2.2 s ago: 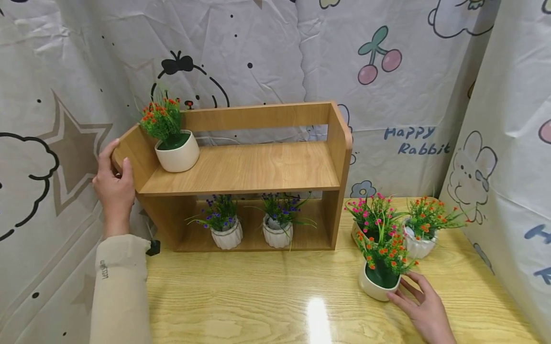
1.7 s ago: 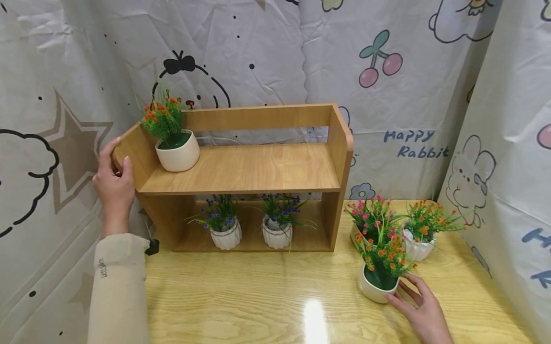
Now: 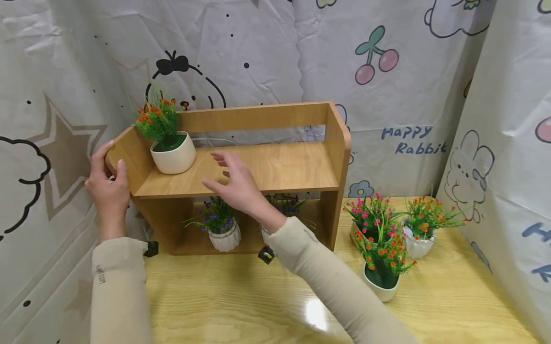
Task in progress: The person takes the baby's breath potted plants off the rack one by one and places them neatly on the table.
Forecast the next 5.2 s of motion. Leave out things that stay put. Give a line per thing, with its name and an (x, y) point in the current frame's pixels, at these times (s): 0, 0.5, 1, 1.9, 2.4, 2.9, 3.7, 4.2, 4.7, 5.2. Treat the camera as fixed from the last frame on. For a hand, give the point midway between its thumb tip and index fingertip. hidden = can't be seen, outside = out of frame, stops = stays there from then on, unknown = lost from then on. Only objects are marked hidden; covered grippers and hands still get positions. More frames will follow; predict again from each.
orange flowers in smooth white pot: (170, 144) (169, 144) (173, 149) (193, 155) (208, 158) (216, 165) (239, 177) (267, 184) (305, 199) (358, 219)
right hand: (210, 168) (180, 156) (183, 158) (206, 166) (222, 169) (231, 178) (256, 190) (283, 200) (321, 214) (370, 237)

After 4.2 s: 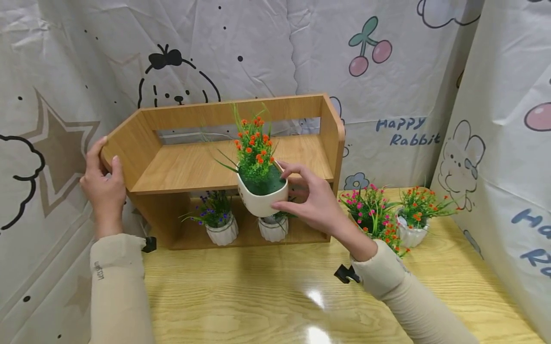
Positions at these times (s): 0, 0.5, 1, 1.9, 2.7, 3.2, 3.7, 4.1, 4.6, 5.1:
orange flowers in smooth white pot: (262, 178) (299, 191) (351, 211) (419, 228) (446, 236) (447, 242) (443, 252) (438, 256) (430, 260) (428, 260)
right hand: (278, 193) (315, 206) (363, 228) (428, 250) (450, 254) (449, 261) (445, 268) (438, 268) (431, 267) (428, 265)

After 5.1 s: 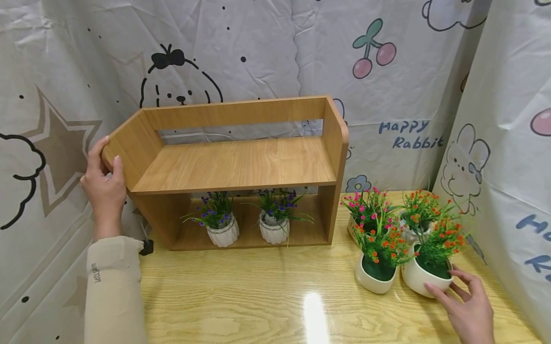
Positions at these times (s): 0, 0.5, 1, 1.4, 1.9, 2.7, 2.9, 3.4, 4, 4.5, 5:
right hand: (431, 270) (435, 268) (430, 267) (429, 268) (429, 267) (434, 266) (438, 263) (431, 245) (333, 229) (296, 231) (283, 227)

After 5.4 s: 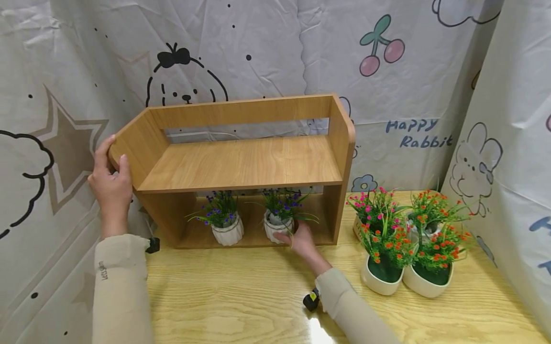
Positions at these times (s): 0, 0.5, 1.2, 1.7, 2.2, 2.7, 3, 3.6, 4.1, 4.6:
purple flowers in ribbed white pot: (279, 220) (279, 220) (284, 224) (299, 237) (314, 252) (322, 258) (323, 259) (324, 261) (321, 259) (319, 258)
right hand: (280, 222) (279, 221) (283, 225) (299, 237) (314, 254) (324, 260) (325, 261) (326, 263) (322, 261) (320, 262)

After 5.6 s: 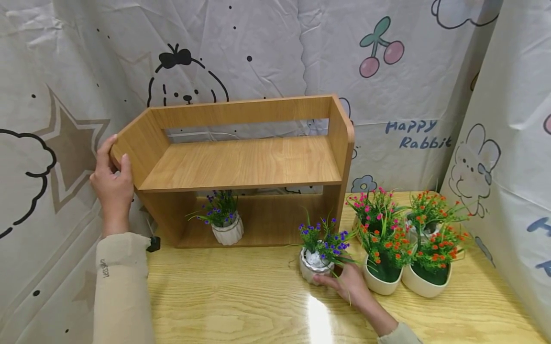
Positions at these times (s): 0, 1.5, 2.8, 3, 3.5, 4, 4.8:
left hand: (124, 145) (125, 147) (170, 198) (177, 207) (194, 218) (205, 221) (224, 221)
right hand: (318, 262) (333, 252) (358, 144) (356, 130) (342, 126) (341, 129) (341, 133)

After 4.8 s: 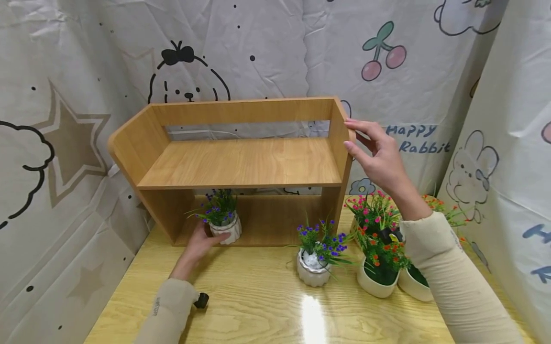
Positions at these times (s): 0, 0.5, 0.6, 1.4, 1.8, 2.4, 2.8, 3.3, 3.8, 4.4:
purple flowers in ribbed white pot: (224, 221) (224, 221) (224, 221) (225, 223) (229, 223) (239, 232) (249, 238) (258, 249) (264, 256) (266, 256)
left hand: (222, 220) (224, 222) (224, 222) (224, 224) (224, 225) (238, 236) (246, 243) (253, 252) (256, 255) (261, 255)

